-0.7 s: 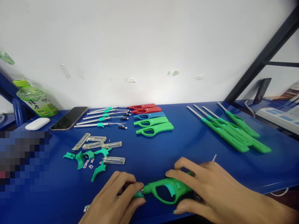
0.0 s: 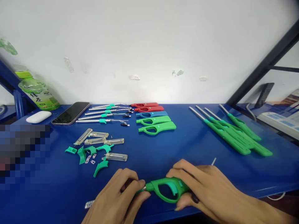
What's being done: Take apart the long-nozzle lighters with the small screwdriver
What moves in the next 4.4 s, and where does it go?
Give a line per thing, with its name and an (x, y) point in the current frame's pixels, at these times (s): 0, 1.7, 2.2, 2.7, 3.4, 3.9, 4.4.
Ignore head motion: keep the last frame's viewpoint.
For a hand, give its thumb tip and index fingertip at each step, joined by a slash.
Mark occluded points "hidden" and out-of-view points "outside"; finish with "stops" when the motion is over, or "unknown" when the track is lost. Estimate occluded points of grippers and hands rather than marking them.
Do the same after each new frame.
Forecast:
small screwdriver: (206, 179) (222, 186) (223, 186) (218, 187) (227, 190) (216, 194) (178, 146)
green lighter shell cover with label: (172, 188) (178, 154) stops
green lighter shell base half: (172, 193) (180, 188) (176, 185) (178, 188) (182, 188) (171, 193) (172, 187)
teal lighter trigger: (171, 187) (173, 187) (145, 177) (122, 170) stops
clear lighter fuel tank: hidden (190, 179) (190, 178) (188, 181) (191, 175) (176, 185) (158, 150)
metal lighter nozzle with teal collar and wires: (138, 190) (115, 198) (134, 186) (130, 191) (123, 199) (126, 199) (130, 199)
left hand: (142, 191)/(145, 186) (154, 182)/(166, 181) unknown
right hand: (172, 205)/(168, 180) (193, 182)/(182, 170) (195, 179)/(184, 171) (188, 181)/(179, 175) (198, 179)/(188, 173) (188, 191)/(176, 181) (158, 150)/(154, 149)

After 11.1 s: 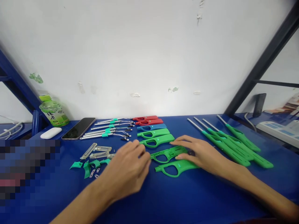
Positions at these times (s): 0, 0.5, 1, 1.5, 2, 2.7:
small screwdriver: (192, 152) (211, 170) (208, 169) (212, 174) (215, 180) (191, 149)
green lighter shell cover with label: (179, 167) (180, 170) (181, 172) (182, 175) (186, 180) (170, 153)
left hand: (148, 158)/(146, 161) (153, 173)/(154, 173) (152, 171)/(152, 174) (153, 179)/(161, 168) (156, 188)/(162, 177) (143, 157)/(151, 156)
right hand: (177, 156)/(172, 146) (195, 171)/(189, 163) (196, 174)/(187, 163) (197, 179)/(191, 169) (200, 183)/(189, 173) (178, 156)/(170, 147)

